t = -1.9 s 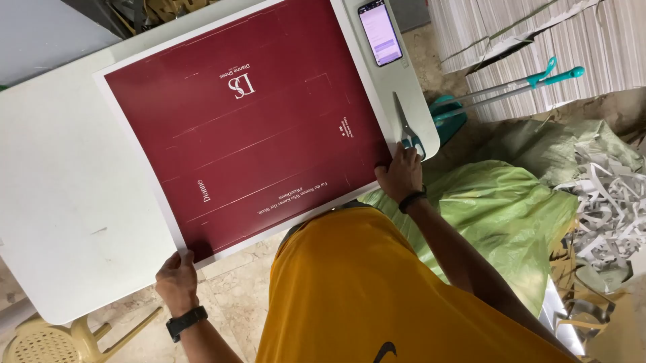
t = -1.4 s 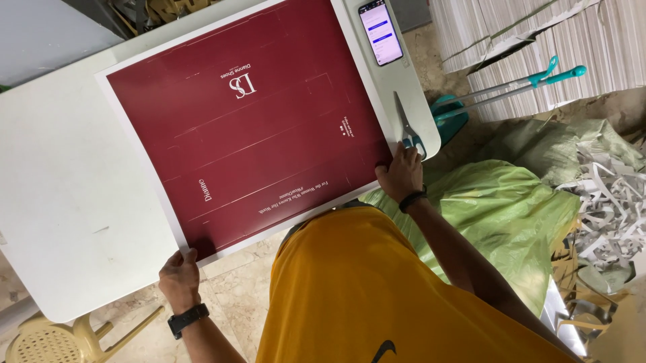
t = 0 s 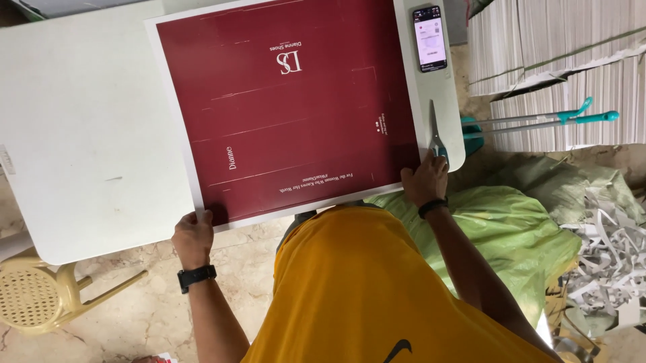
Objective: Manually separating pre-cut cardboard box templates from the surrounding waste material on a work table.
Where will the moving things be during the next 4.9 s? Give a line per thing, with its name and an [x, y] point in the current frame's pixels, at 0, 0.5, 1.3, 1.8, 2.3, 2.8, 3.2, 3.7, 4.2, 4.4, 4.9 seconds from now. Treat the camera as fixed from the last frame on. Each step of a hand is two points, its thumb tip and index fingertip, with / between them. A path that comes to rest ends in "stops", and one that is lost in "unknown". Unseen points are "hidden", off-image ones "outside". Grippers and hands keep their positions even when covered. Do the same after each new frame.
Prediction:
left hand: [209, 212]/[202, 214] [207, 214]/[200, 213] [208, 212]/[202, 214] [204, 211]/[193, 214] [203, 200]/[200, 201] [209, 201]/[198, 203] [213, 199]/[203, 202] [213, 193]/[204, 199] [208, 193]/[204, 198] [213, 195]/[205, 198] [204, 200]/[195, 194]

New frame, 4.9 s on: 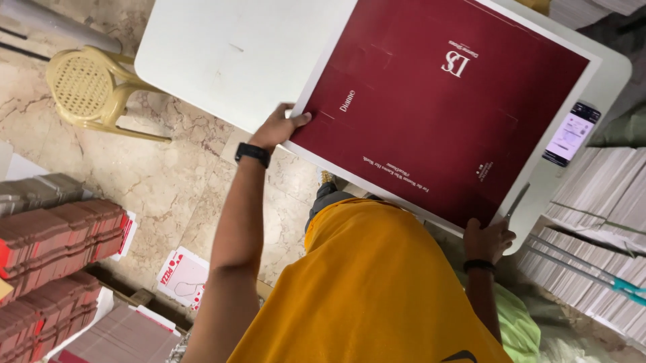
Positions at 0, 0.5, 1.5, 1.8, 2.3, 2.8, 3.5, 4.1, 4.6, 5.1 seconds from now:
stack of maroon die-cut box sheets: [436, 106] [438, 100] [429, 125] [425, 123] [477, 54] [480, 94] [482, 112] [497, 118] [475, 143] [454, 79]
left hand: [314, 117]/[302, 108] [327, 114]/[323, 95] [322, 141]/[322, 133] [320, 127]/[312, 127] [318, 102]/[310, 84] [325, 65]/[312, 35] [326, 77]/[306, 47] [329, 76]/[281, 32] [334, 123]/[317, 86] [335, 82]/[302, 67]
right hand: [473, 229]/[502, 224] [491, 214]/[495, 214] [533, 184]/[522, 180] [527, 173]/[526, 176] [602, 158]/[623, 143] [619, 172]/[632, 196] [627, 194]/[618, 182] unknown

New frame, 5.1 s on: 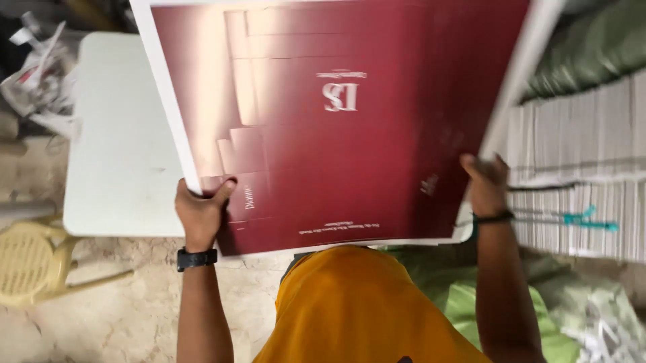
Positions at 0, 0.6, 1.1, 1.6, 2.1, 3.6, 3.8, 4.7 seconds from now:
stack of maroon die-cut box sheets: [338, 131] [319, 160] [316, 161] [329, 160] [323, 160] stops
left hand: [238, 180]/[206, 179] [262, 174]/[243, 168] unknown
right hand: [466, 163]/[484, 159] [409, 162]/[418, 169] [409, 166]/[416, 174] [420, 166]/[430, 175] [420, 177]/[423, 178] [338, 235]/[319, 195] [337, 239]/[316, 193] [429, 256]/[427, 259]

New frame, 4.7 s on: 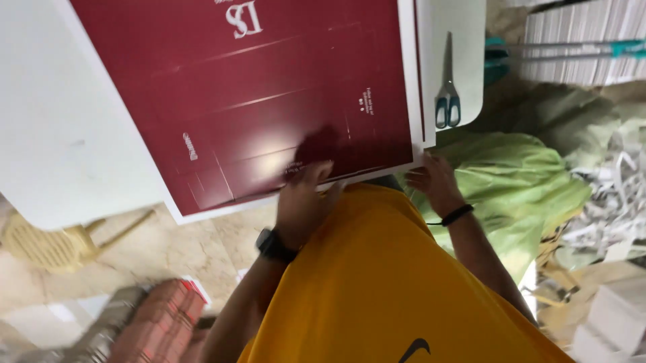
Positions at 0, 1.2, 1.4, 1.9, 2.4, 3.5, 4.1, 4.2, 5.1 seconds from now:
stack of maroon die-cut box sheets: [262, 76] [261, 72] [252, 72] [246, 79] [250, 72] [254, 72] [250, 80] [251, 67] [254, 75]
left hand: [343, 185]/[330, 169] [383, 159]/[371, 87] [387, 155]/[372, 87] [374, 148]/[370, 85] [361, 100]/[341, 24] [351, 61]/[305, 2] [343, 55]/[300, 8] [355, 57]/[304, 5] [346, 57]/[323, 34]
right hand: [424, 155]/[423, 155] [398, 150]/[390, 165] [399, 149]/[395, 164] [405, 147]/[408, 165] [401, 51]/[404, 63] [376, 38]/[381, 38] [379, 38]/[381, 40] [396, 26]/[391, 36] [407, 22]/[399, 36]

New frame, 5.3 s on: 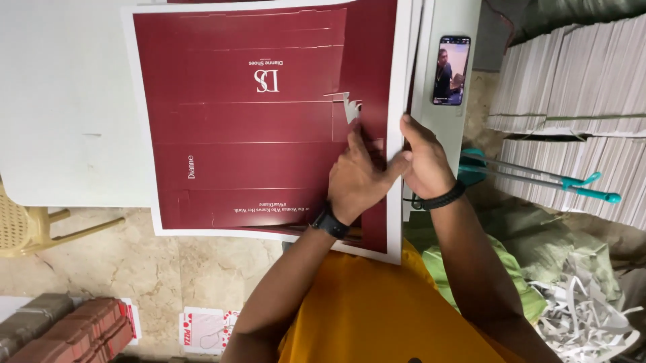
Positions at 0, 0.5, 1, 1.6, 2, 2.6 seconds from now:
stack of maroon die-cut box sheets: [271, 123] [286, 127] [299, 133] [308, 132] stops
left hand: [412, 156]/[360, 124] [407, 179]/[360, 125] [384, 159]/[371, 106] [405, 165]/[381, 115] [352, 142]/[343, 107] [190, 167]/[168, 78]
right hand: [405, 118]/[397, 116] [395, 121]/[377, 119] [395, 129]/[392, 120] [395, 121]/[387, 113] [403, 131]/[396, 131] [401, 138]/[397, 146]

